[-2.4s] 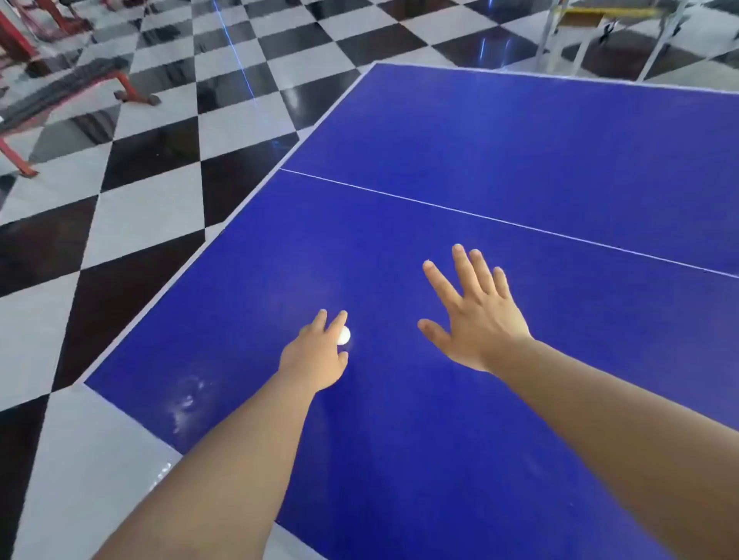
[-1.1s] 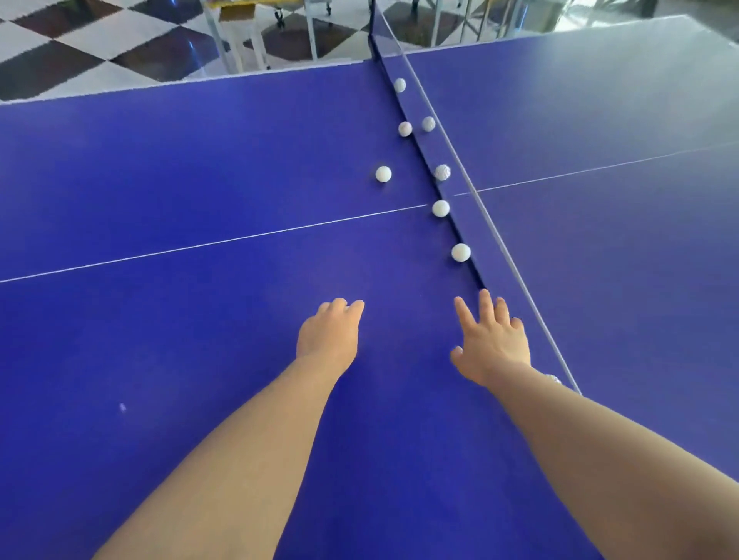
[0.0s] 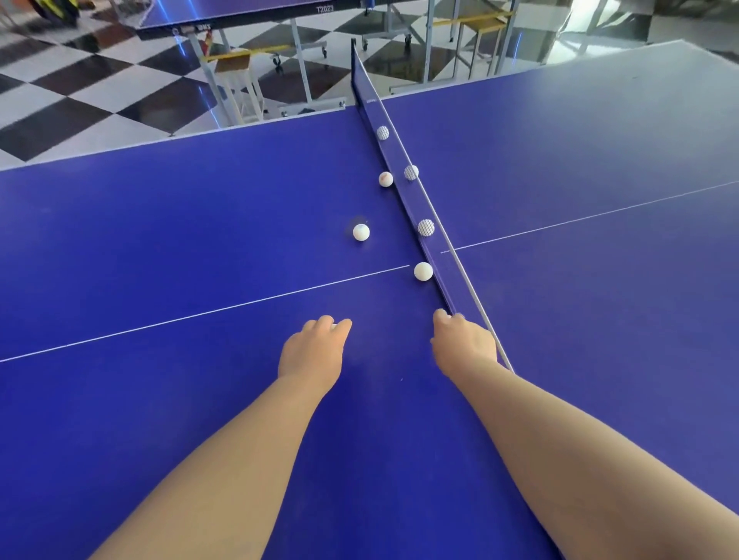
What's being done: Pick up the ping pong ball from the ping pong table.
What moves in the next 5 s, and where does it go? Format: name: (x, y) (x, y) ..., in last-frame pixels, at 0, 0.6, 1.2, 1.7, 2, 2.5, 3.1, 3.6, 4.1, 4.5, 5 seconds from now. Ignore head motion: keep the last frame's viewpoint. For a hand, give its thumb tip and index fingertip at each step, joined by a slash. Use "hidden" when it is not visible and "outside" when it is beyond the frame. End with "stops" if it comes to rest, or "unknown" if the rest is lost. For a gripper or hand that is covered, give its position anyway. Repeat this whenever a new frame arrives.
white ping pong ball: hidden hidden hidden (325, 315) (104, 458) hidden hidden outside outside outside hidden
white ping pong ball: (424, 271) (424, 271) (430, 276) (264, 325) (47, 520) hidden hidden outside outside outside hidden
left hand: (334, 343)/(343, 315) (400, 287)/(429, 249) (426, 281)/(424, 269) (263, 330)/(255, 307) (50, 530)/(26, 498) unknown
right hand: (451, 343)/(449, 329) (450, 329)/(442, 315) (445, 322)/(441, 309) (343, 342)/(318, 314) (92, 449)/(140, 427) unknown

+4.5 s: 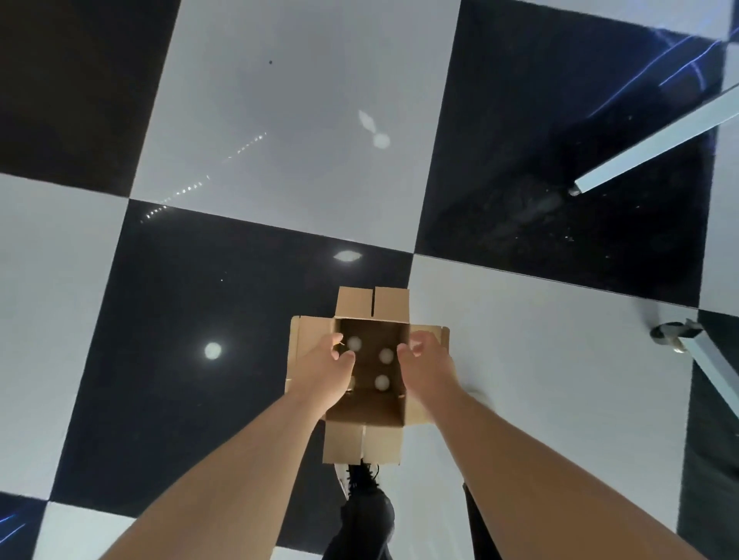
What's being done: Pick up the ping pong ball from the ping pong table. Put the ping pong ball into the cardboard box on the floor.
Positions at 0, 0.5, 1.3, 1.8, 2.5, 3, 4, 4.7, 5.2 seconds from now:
left hand: (347, 347)/(341, 331) outside unknown

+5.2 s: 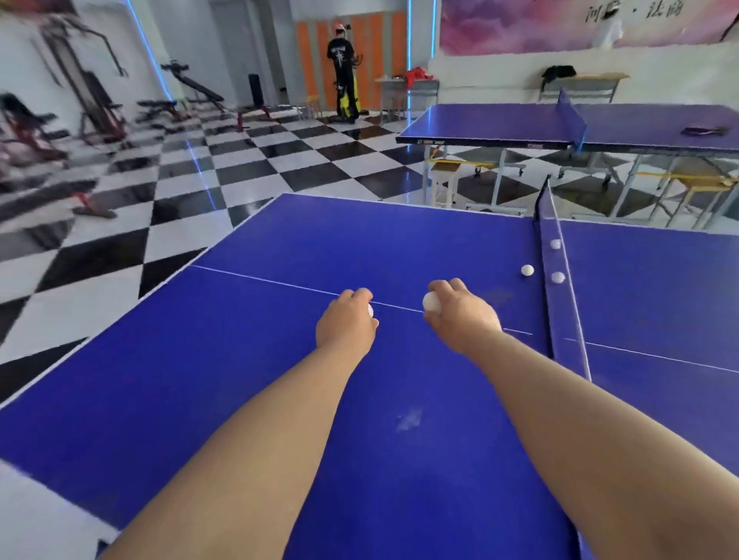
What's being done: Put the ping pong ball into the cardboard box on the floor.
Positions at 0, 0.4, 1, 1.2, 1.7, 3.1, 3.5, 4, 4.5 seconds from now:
white ping pong ball: (432, 303) (188, 383) outside outside outside hidden hidden hidden hidden
white ping pong ball: (367, 311) (68, 427) outside outside outside hidden hidden hidden hidden
left hand: (373, 316)/(366, 293) (76, 436)/(67, 399) outside outside outside outside outside outside outside
right hand: (436, 307)/(436, 287) (171, 392)/(208, 374) outside outside outside outside outside outside outside

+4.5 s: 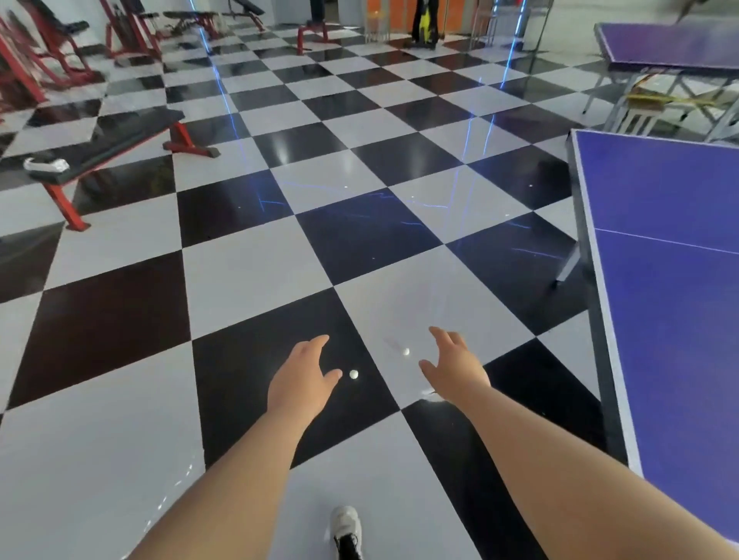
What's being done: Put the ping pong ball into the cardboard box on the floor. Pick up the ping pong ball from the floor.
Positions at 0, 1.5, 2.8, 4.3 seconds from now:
white ping pong ball: (353, 374) (358, 370) outside hidden
white ping pong ball: (406, 351) (400, 354) outside hidden
left hand: (340, 367)/(324, 334) (357, 373)/(357, 370) outside outside
right hand: (423, 359)/(434, 326) (405, 355)/(401, 351) outside outside

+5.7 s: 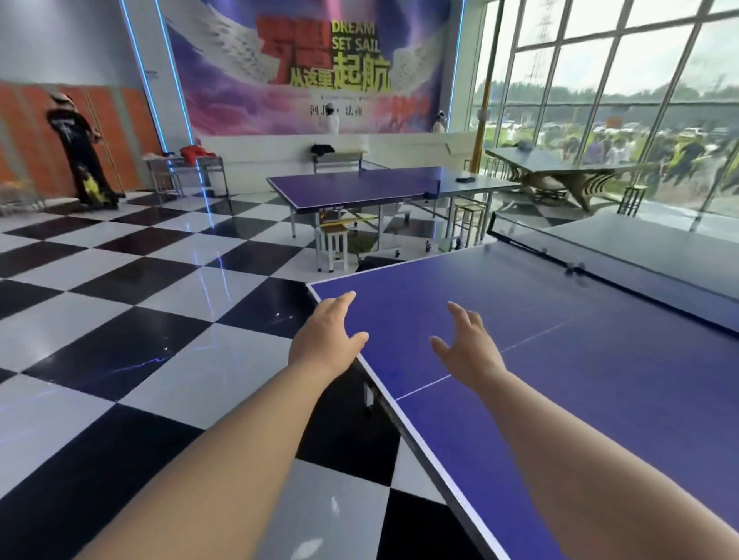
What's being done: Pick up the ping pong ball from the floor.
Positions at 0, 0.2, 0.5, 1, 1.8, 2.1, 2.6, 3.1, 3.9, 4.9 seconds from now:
left hand: (366, 329)/(351, 286) (323, 283)/(315, 250) (234, 255)/(229, 235) (234, 213)/(235, 202) (313, 176)/(318, 169) (363, 182)/(370, 175) (437, 187)/(446, 181) (512, 196)/(523, 191) (545, 252)/(556, 255) (584, 266)/(589, 271)
right hand: (433, 337)/(452, 302) (351, 286)/(369, 260) (276, 260)/(290, 242) (252, 216)/(264, 204) (323, 185)/(334, 179) (369, 188)/(380, 184) (440, 196)/(451, 194) (504, 210)/(515, 211) (566, 256)/(577, 260) (566, 267)/(571, 272)

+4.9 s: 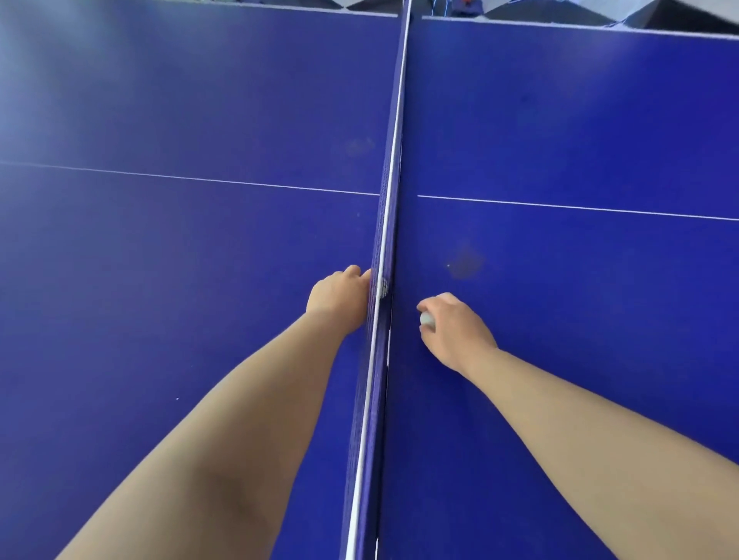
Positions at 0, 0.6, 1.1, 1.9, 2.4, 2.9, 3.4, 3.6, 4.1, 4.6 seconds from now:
white ping pong ball: (427, 319) (566, 266) outside hidden outside outside outside outside outside outside
white ping pong ball: (380, 288) (410, 226) outside outside outside outside outside outside outside outside
white ping pong ball: hidden (409, 261) outside outside outside outside outside outside outside outside
left hand: (346, 301)/(365, 279) (420, 240)/(398, 229) outside outside outside outside outside outside outside outside
right hand: (428, 318)/(423, 305) (572, 267)/(558, 239) outside unknown

